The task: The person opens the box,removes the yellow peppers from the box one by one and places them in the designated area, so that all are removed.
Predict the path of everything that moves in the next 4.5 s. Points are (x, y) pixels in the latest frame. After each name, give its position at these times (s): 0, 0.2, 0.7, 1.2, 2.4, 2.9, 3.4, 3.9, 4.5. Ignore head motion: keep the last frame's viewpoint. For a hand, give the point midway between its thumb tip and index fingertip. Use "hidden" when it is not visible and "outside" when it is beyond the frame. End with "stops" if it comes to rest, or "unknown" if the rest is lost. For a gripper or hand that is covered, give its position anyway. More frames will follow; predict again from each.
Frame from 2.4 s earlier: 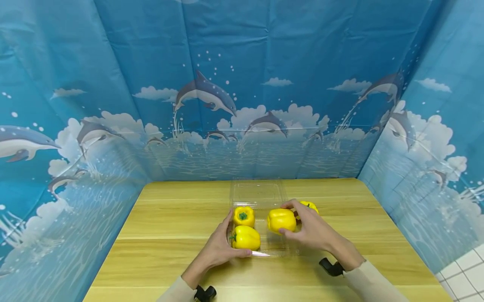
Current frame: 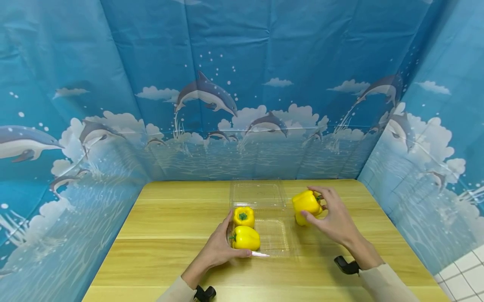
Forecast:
yellow bell pepper: (306, 203) (309, 201) (314, 199) (319, 197) (329, 203) (332, 207) (331, 211) (330, 215) (329, 216)
right hand: (312, 200) (315, 198) (322, 195) (327, 193) (336, 199) (337, 204) (334, 209) (333, 213) (331, 215)

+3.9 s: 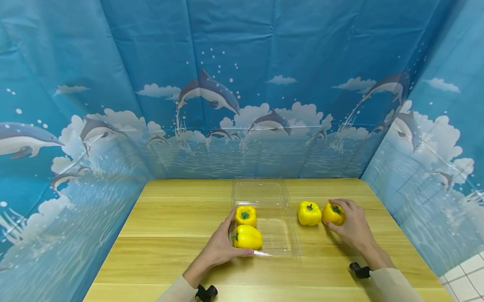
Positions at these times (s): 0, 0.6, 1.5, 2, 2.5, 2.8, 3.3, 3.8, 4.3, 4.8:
right hand: (336, 213) (334, 215) (334, 216) (334, 216) (329, 215) (323, 215) (304, 215) (289, 217) (277, 215) (270, 212)

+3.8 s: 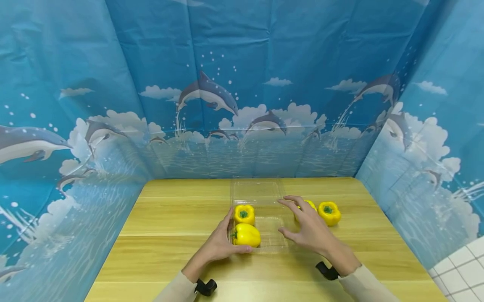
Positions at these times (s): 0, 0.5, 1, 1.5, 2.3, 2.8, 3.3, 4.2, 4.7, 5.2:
right hand: (285, 214) (274, 212) (267, 210) (258, 210) (248, 212) (245, 213) (244, 212) (245, 213) (247, 212) (250, 209)

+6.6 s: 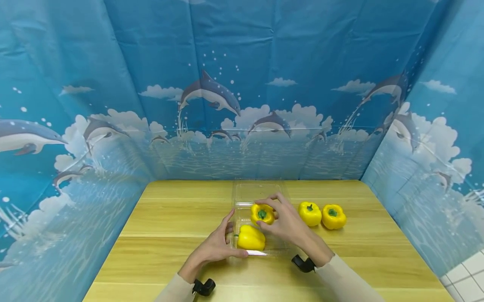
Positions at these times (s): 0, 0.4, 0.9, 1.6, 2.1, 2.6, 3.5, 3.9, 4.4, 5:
yellow bell pepper: (262, 214) (267, 217) (273, 221) (281, 222) (288, 223) (294, 223) (305, 226) (309, 226) (313, 231) (315, 236)
right hand: (263, 213) (269, 216) (278, 225) (286, 226) (293, 226) (300, 225) (309, 227) (313, 227) (319, 231) (320, 237)

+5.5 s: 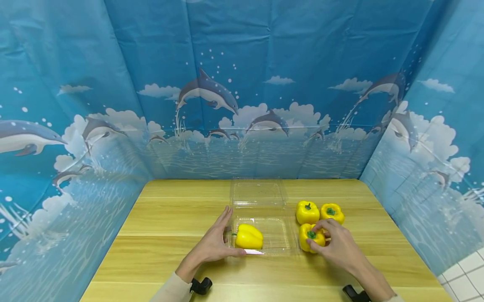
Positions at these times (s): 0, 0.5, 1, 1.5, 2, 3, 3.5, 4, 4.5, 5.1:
right hand: (317, 239) (317, 240) (317, 242) (316, 243) (317, 238) (314, 233) (308, 230) (297, 227) (284, 228) (267, 227)

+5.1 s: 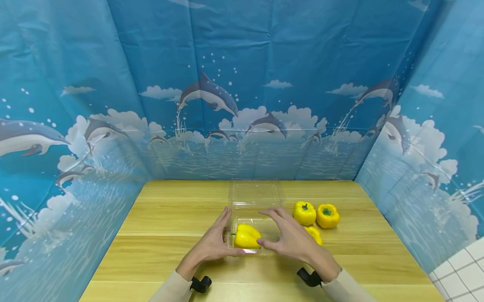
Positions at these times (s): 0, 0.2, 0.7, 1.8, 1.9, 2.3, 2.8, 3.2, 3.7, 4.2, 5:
yellow bell pepper: (248, 237) (248, 237) (248, 237) (247, 237) (247, 237) (247, 237) (247, 235) (250, 233) (254, 230) (258, 231) (266, 229)
right hand: (265, 226) (259, 224) (247, 225) (242, 233) (242, 234) (243, 234) (245, 230) (248, 226) (254, 224) (262, 225) (267, 225)

